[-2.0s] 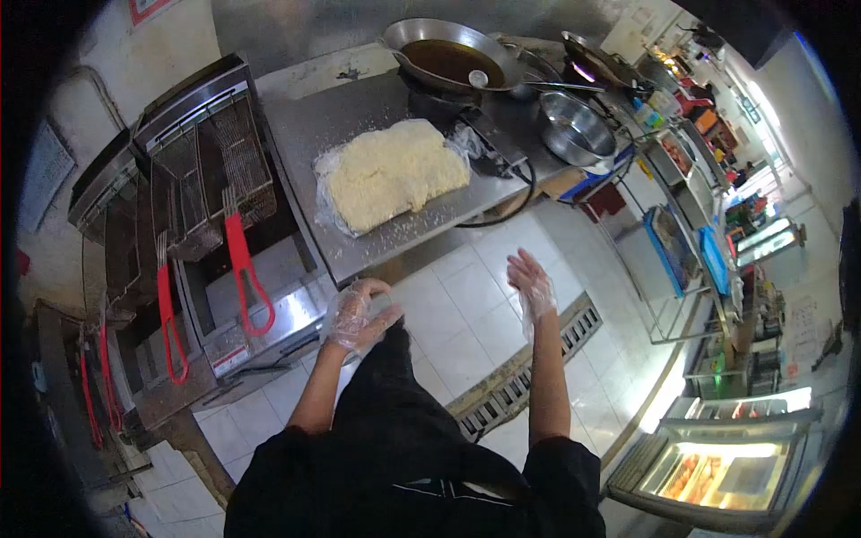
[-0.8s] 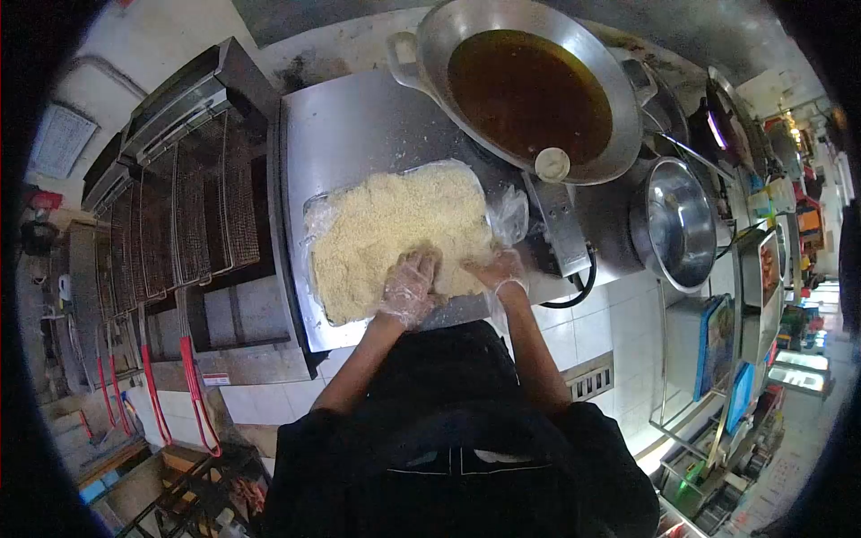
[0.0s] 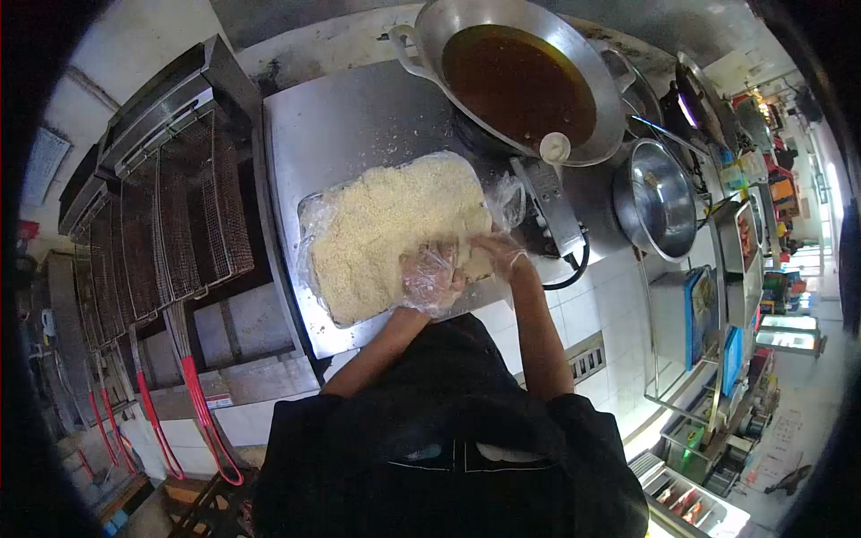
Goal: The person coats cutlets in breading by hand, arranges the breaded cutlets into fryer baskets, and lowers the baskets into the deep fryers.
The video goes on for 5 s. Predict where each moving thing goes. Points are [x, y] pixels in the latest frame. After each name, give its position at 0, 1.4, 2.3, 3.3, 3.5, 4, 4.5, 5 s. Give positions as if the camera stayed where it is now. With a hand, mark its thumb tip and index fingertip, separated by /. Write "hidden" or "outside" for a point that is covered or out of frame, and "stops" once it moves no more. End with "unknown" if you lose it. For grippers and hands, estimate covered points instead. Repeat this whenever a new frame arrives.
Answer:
left hand: [459, 274]/[450, 241] [376, 225]/[366, 208] [402, 270]/[380, 232] [402, 252]/[389, 225] [441, 291]/[411, 248] [415, 272]/[401, 247] [421, 249]/[412, 211] [400, 263]/[360, 237]
right hand: [470, 240]/[471, 227] [464, 216]/[458, 211] [482, 207]/[465, 202] [491, 217]/[468, 205] [492, 213]/[465, 202] [493, 213]/[475, 203] [472, 203]/[449, 197] [494, 207]/[462, 199]

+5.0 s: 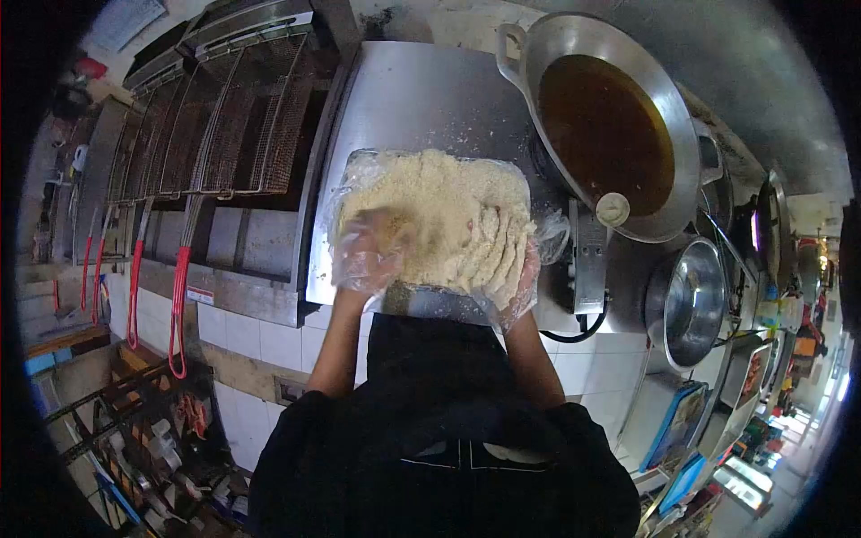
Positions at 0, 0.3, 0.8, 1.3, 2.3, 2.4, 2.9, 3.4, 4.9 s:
stack of breaded cutlets: [495, 252] [499, 245] [508, 247] [521, 253] [508, 255] [505, 253] [506, 252] [517, 252] [512, 258]
left hand: [418, 250]/[393, 210] [414, 259]/[361, 216] [389, 245]/[341, 223] [369, 242]/[354, 227] [404, 246]/[360, 221] [404, 244]/[367, 218] [385, 222]/[373, 205] [417, 228]/[411, 196] [502, 247]/[495, 205]
right hand: [531, 238]/[505, 216] [537, 232]/[505, 207] [541, 238]/[520, 213] [557, 243]/[534, 217] [555, 242]/[524, 210] [555, 240]/[520, 207] [557, 237]/[517, 202] [567, 239]/[525, 206] [511, 251]/[524, 226]

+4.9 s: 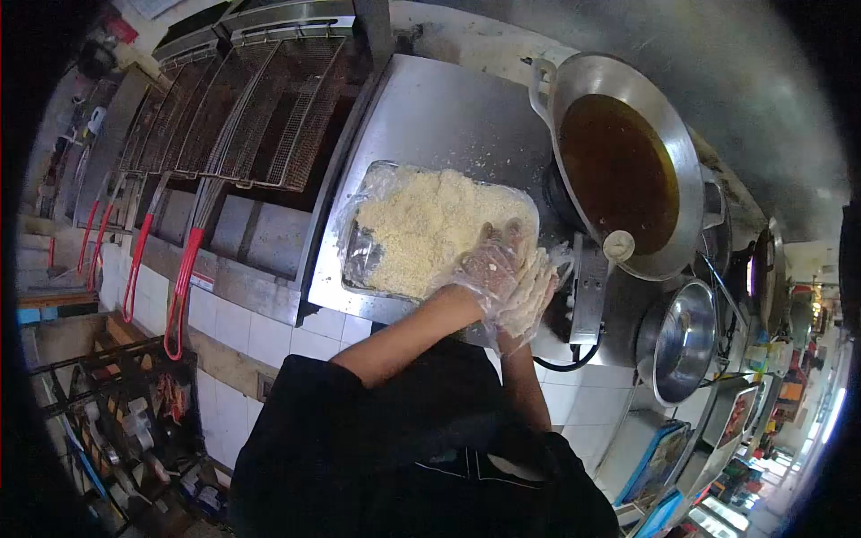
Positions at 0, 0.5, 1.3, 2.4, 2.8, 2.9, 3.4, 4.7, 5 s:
left hand: [512, 271]/[509, 231] [487, 258]/[484, 226] [429, 200]/[426, 176] [501, 281]/[484, 213] [527, 312]/[492, 211] [527, 313]/[493, 211] [515, 301]/[482, 214] [508, 284]/[491, 221] [524, 298]/[492, 216]
right hand: [519, 276]/[534, 254] [501, 276]/[523, 254] [550, 280]/[539, 251] [573, 283]/[544, 247] [567, 276]/[548, 244] [559, 277]/[551, 246] [571, 277]/[539, 244] [579, 281]/[548, 243] [579, 278]/[562, 244]

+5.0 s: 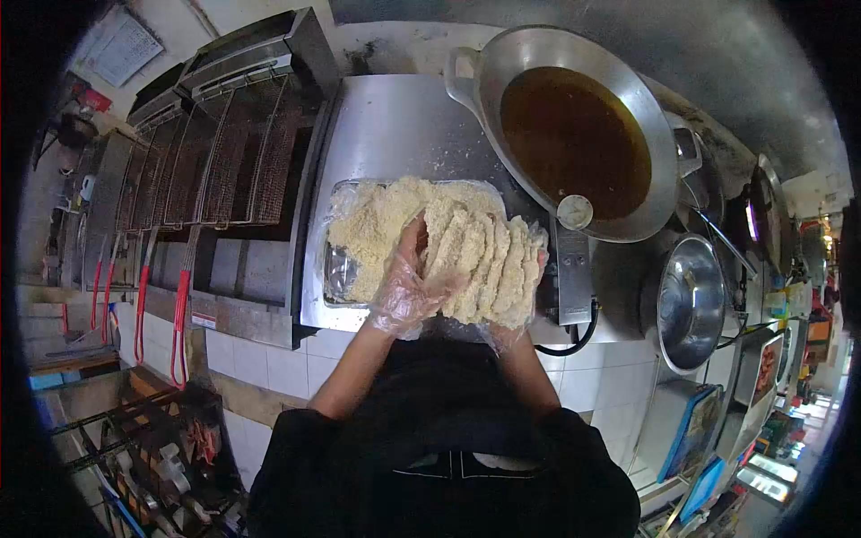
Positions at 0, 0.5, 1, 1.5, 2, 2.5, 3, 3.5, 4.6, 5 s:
stack of breaded cutlets: [483, 264] [479, 264] [470, 264] [288, 209] [216, 174] [251, 188] stops
left hand: [469, 283]/[427, 209] [468, 287]/[421, 219] [462, 279]/[423, 214] [234, 220]/[214, 189] [191, 356]/[205, 332] [247, 353]/[258, 341] [323, 299]/[319, 276] [402, 290]/[370, 260] [411, 281]/[371, 250] [410, 281]/[372, 246]
right hand: [542, 254]/[511, 222] [527, 256]/[502, 230] [522, 254]/[486, 227] [326, 205]/[300, 184] [210, 199]/[204, 162] [219, 180]/[217, 156] [475, 261]/[496, 239] [439, 274]/[464, 267] [467, 261]/[488, 228] [447, 234]/[473, 207]

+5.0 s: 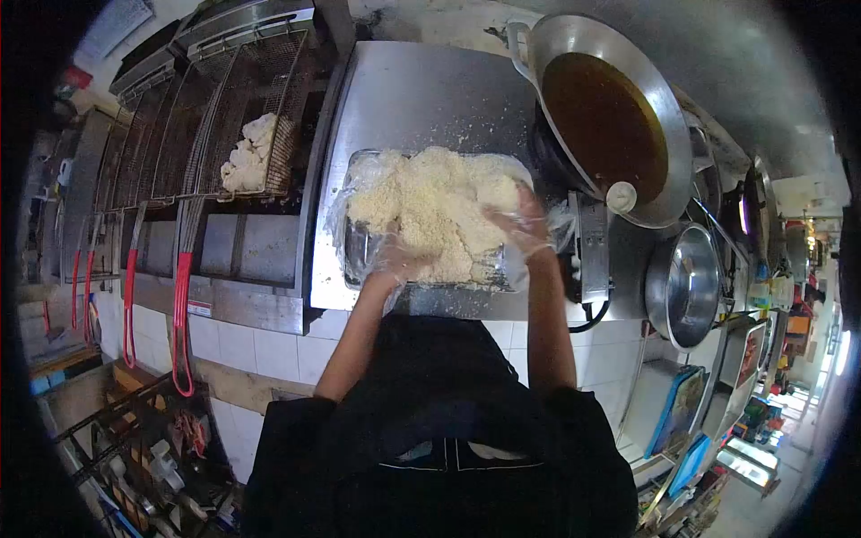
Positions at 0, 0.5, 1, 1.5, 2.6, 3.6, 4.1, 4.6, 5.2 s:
stack of breaded cutlets: hidden [403, 235] [393, 237] [413, 241] [419, 231] [403, 207] [431, 203] [489, 221] [519, 223]
left hand: [444, 258]/[395, 220] [419, 258]/[386, 222] [401, 262]/[381, 227] [424, 258]/[403, 238] [407, 218]/[414, 211] [400, 207]/[396, 193] [426, 198]/[423, 185] [427, 242]/[413, 217] [464, 261]/[444, 236]
right hand: [485, 209]/[509, 183] [490, 231]/[496, 211] [456, 276]/[450, 246] [460, 266]/[459, 229] [499, 198]/[503, 181] [438, 220]/[445, 185] [451, 209]/[465, 167] [515, 207]/[493, 194] [563, 213]/[529, 188]

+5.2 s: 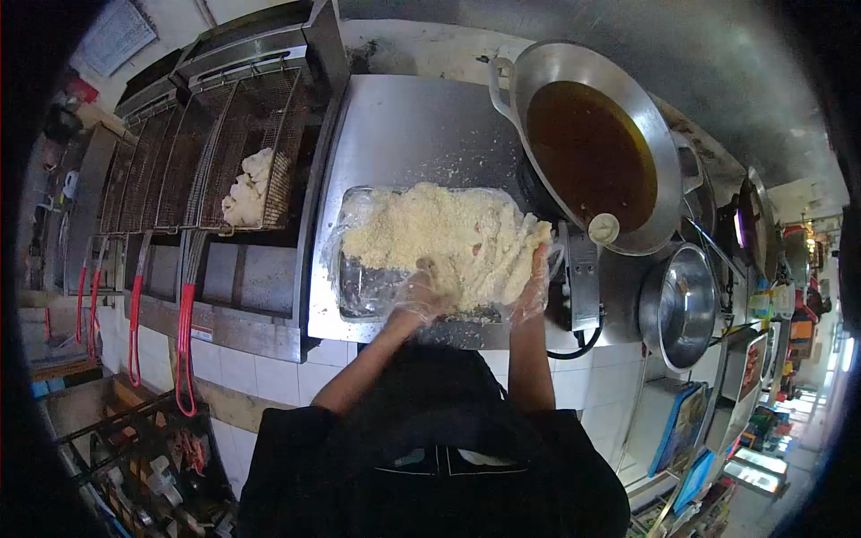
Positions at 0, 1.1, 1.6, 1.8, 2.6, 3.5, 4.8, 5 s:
stack of breaded cutlets: [503, 258] [499, 272] [493, 273] [483, 273] [492, 268] hidden hidden hidden
left hand: [453, 294]/[435, 270] [392, 243]/[366, 215] [385, 230]/[349, 204] [388, 231]/[362, 207] [415, 233]/[406, 217] [393, 249]/[388, 223] [383, 261]/[371, 234] [388, 259]/[373, 226]
right hand: [546, 247]/[514, 223] [538, 264]/[507, 244] [542, 259]/[507, 236] [520, 259]/[496, 240] [544, 258]/[510, 235] unknown

